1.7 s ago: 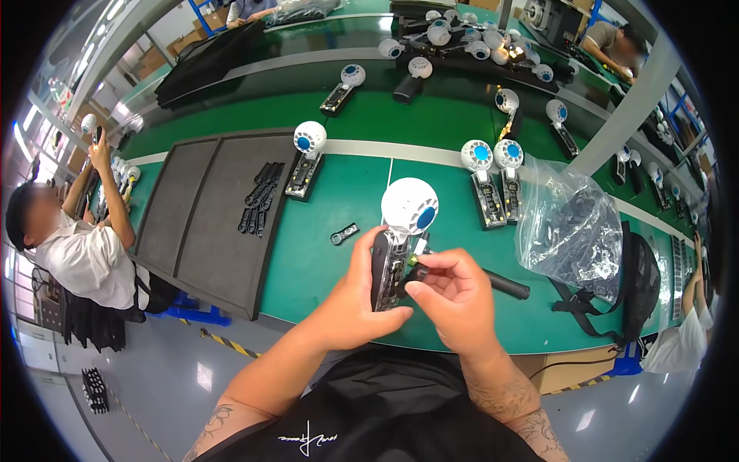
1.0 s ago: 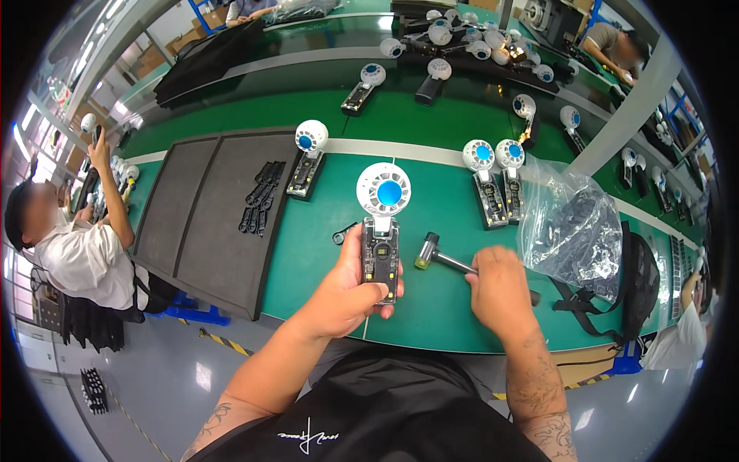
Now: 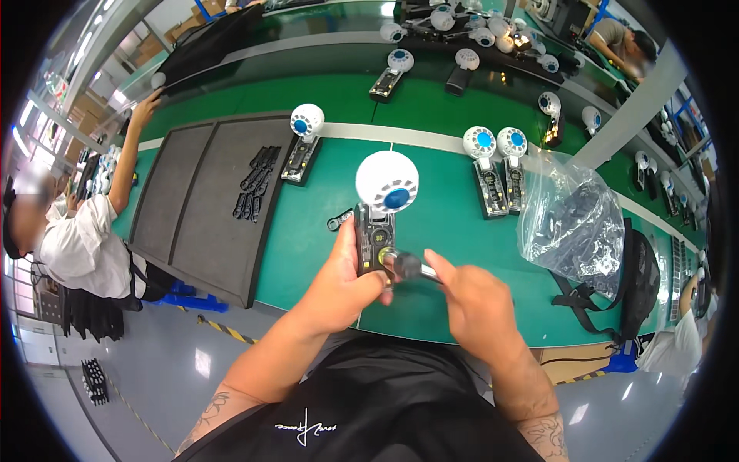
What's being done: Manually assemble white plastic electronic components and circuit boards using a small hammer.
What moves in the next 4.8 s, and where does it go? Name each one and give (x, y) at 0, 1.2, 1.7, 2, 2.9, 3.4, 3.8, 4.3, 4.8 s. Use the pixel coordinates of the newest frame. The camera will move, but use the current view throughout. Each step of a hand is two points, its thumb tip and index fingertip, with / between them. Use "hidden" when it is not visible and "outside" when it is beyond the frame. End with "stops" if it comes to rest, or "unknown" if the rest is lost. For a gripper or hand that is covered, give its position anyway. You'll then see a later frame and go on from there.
small mallet with yellow tip: (433, 275) (458, 265) (457, 267) (457, 267) (460, 267) (460, 266) (461, 265) (451, 261) (470, 280)
handheld fan with white head: (380, 217) (368, 212) (396, 169) (410, 117) (401, 73) stops
handheld fan with white head: (486, 171) (486, 171) (486, 171) (486, 171) (298, 131) (203, 194) (209, 188) (214, 171) (384, 230)
black plastic cover: (379, 245) (369, 239) (369, 196) hidden hidden hidden hidden hidden hidden
black plastic cover: hidden hidden hidden hidden hidden hidden hidden (243, 215) (389, 310)
left hand: (379, 281)/(381, 215) (375, 252)/(380, 215) (375, 208)/(376, 181) (382, 140)/(385, 128) (309, 194)/(324, 184) (240, 220)/(233, 216) (239, 218)/(233, 212) (248, 228)/(244, 205) (357, 304)/(390, 273)
right hand: (451, 291)/(435, 261) (468, 272)/(466, 255) (462, 277)/(463, 258) (456, 280)/(460, 259) (464, 282)/(464, 262) unknown

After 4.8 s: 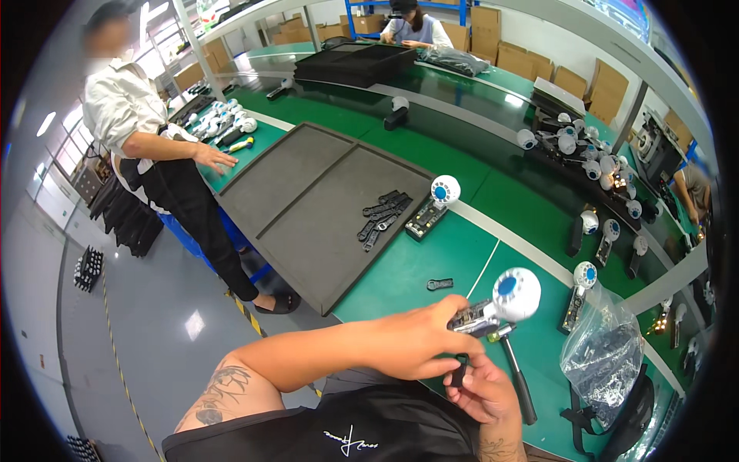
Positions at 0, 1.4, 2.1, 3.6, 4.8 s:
small mallet with yellow tip: (515, 370) (515, 370) (492, 364) (511, 363) (509, 361)
handheld fan with white head: (494, 310) (502, 307) (498, 299) (497, 297) (560, 206)
black plastic cover: (460, 370) (481, 331) (473, 322) (466, 313) hidden
left hand: (441, 356)/(481, 342) (460, 346)/(484, 297) (459, 354)/(478, 299) (465, 323)/(477, 292) (525, 281)/(535, 257)
right hand: (468, 374)/(458, 351) (468, 349)/(488, 325) (494, 361)/(498, 341) (513, 361)/(519, 347) (510, 366)/(520, 349)

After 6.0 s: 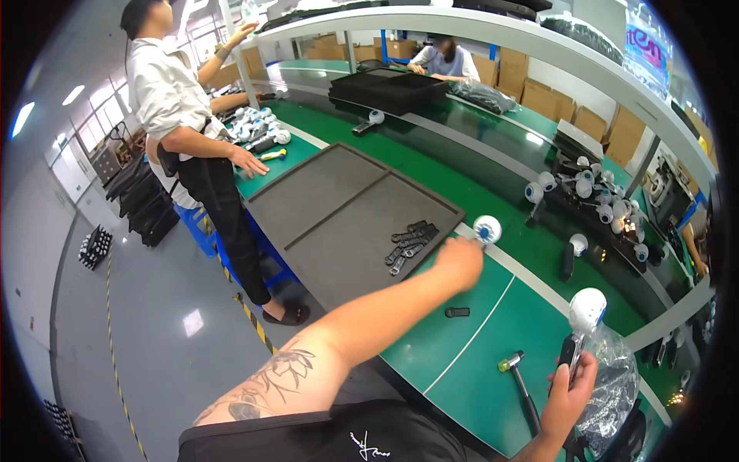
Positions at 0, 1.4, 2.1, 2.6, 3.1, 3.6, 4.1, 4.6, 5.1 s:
handheld fan with white head: (577, 335) (473, 276) stops
handheld fan with white head: (479, 239) (446, 197) (446, 197) (446, 197) (446, 197) (446, 197) (446, 197) (446, 197) (421, 194)
bunch of black plastic covers: (410, 245) (395, 222) (376, 219) (369, 220) (366, 221) (367, 211) (330, 215) (325, 215) (408, 254)
left hand: (469, 259)/(465, 253) (385, 238)/(376, 221) (374, 236)/(360, 219) (372, 234)/(354, 217) (365, 242)/(349, 225) (353, 237)/(345, 221) (328, 222)/(318, 213) (330, 227)/(321, 217) (415, 262)/(411, 248)
right hand: (562, 371)/(575, 351) (424, 215)/(410, 202) (395, 222)/(398, 209) (389, 219)/(394, 209) (402, 216)/(404, 209) (388, 232)/(391, 207) (366, 215)/(365, 207) (354, 210)/(353, 207) (442, 196)/(435, 178)

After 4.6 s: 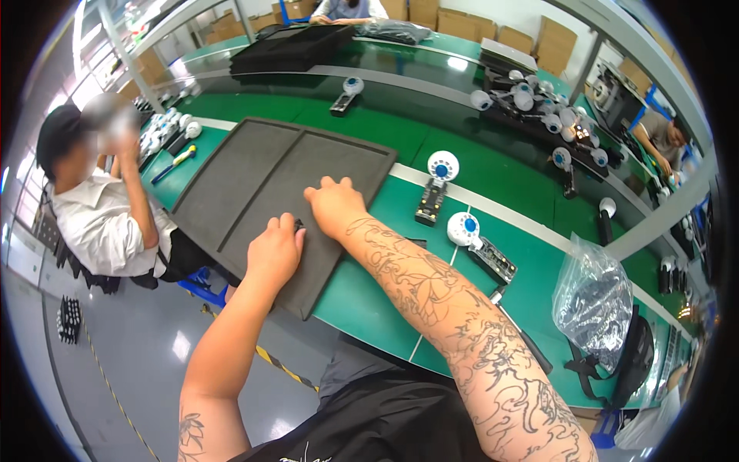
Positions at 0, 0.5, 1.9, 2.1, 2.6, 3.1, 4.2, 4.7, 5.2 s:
handheld fan with white head: (480, 245) (480, 245) (480, 245) (480, 245) (480, 245) (480, 245) (507, 281) (514, 279) (481, 244)
handheld fan with white head: (436, 187) (430, 189) (355, 147) (356, 145) (354, 151) stops
bunch of black plastic covers: (299, 226) (409, 243) stops
black plastic cover: hidden (432, 163) (493, 230) (491, 229) (489, 227) (483, 255) (548, 298) (572, 308) (567, 324)
left hand: (308, 235)/(294, 228) (413, 243)/(403, 229) (344, 161)/(351, 139) (357, 159)/(358, 127) (343, 164)/(353, 126) (477, 289)/(490, 271) (498, 283)/(527, 259) (510, 300)/(516, 266) (489, 279)/(486, 247)
right hand: (324, 205)/(320, 200) (433, 176)/(419, 157) (492, 242)/(490, 224) (492, 241)/(490, 223) (489, 239)/(488, 223) (482, 268)/(481, 244) (544, 314)/(554, 290) (572, 322)/(578, 297) (573, 327)/(574, 307)

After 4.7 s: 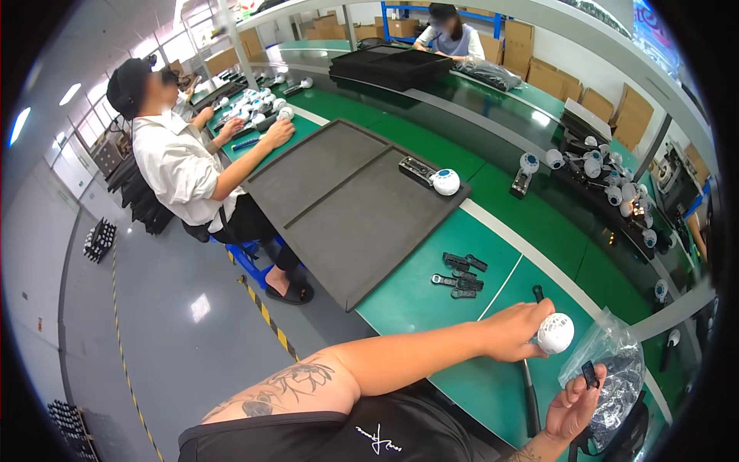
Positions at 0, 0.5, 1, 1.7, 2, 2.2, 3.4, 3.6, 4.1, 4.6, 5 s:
small mallet with yellow tip: (529, 387) (529, 387) (529, 387) (529, 387) (529, 387) (529, 387) (548, 354) (535, 357) (550, 374) stops
handheld fan with white head: (545, 333) (523, 290) (518, 304) (536, 311) (531, 302) (534, 308) (503, 294) (508, 303) (529, 328) (517, 315) (520, 322)
black plastic cover: (590, 374) (582, 386) (525, 338) (529, 337) (521, 331) (524, 334) (492, 320) (496, 327) (500, 345) (504, 366) (501, 369)
left hand: (535, 353)/(550, 320) (522, 326)/(527, 296) (500, 357)/(518, 307) (508, 354)/(525, 304) (501, 349)/(520, 300) (502, 352)/(521, 304) (484, 345)/(506, 300) (482, 350)/(504, 305) (490, 358)/(516, 312) (489, 359)/(511, 314) (490, 369)/(516, 321)
right hand: (586, 388)/(599, 365) (587, 390)/(593, 371) (513, 353)/(529, 330) (517, 349)/(530, 328) (509, 351)/(524, 326) (511, 352)/(528, 327) (536, 373)/(544, 355) (522, 366)/(531, 348) (497, 359)/(512, 337) (495, 376)/(511, 352) (492, 377)/(506, 357)

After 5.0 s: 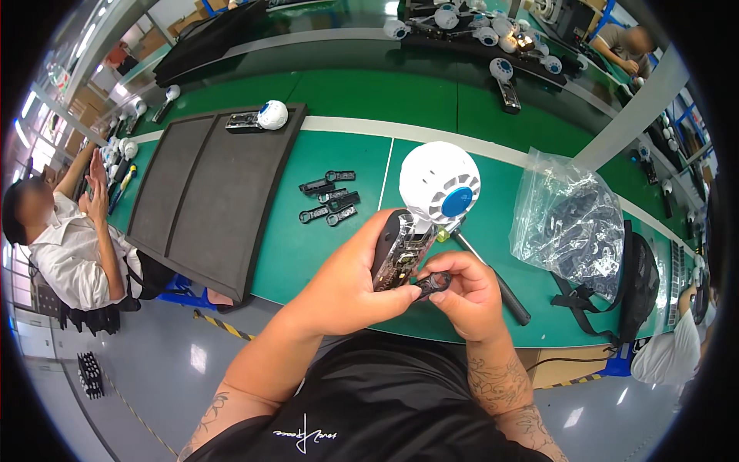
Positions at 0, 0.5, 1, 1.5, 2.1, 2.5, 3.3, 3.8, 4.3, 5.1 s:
small mallet with yellow tip: (490, 274) (490, 274) (490, 274) (490, 274) (477, 254) (505, 259) (482, 322) (466, 241) (466, 259) hidden
handheld fan with white head: (420, 219) (427, 229) (408, 215) (417, 218) (393, 210) (394, 206) (387, 206) (376, 216) (398, 221) (367, 196)
black plastic cover: (432, 284) (433, 282) (424, 275) (417, 261) (393, 245) (394, 239) (392, 238) (374, 240) (394, 244) (365, 223)
left hand: (413, 294)/(415, 221) (412, 291)/(410, 222) (401, 296)/(406, 217) (404, 287)/(400, 211) (391, 282)/(403, 220) (388, 278)/(402, 219) (379, 282)/(394, 210) (380, 256)/(394, 216) (387, 251)/(402, 233) (368, 242)/(384, 206)
right hand: (426, 299)/(429, 267) (425, 297)/(429, 263) (426, 290)/(436, 253) (411, 281)/(421, 249) (469, 264)/(475, 241) (492, 282)/(500, 278) (464, 293)/(455, 262) (467, 262)/(456, 227) (476, 271)/(472, 251) unknown

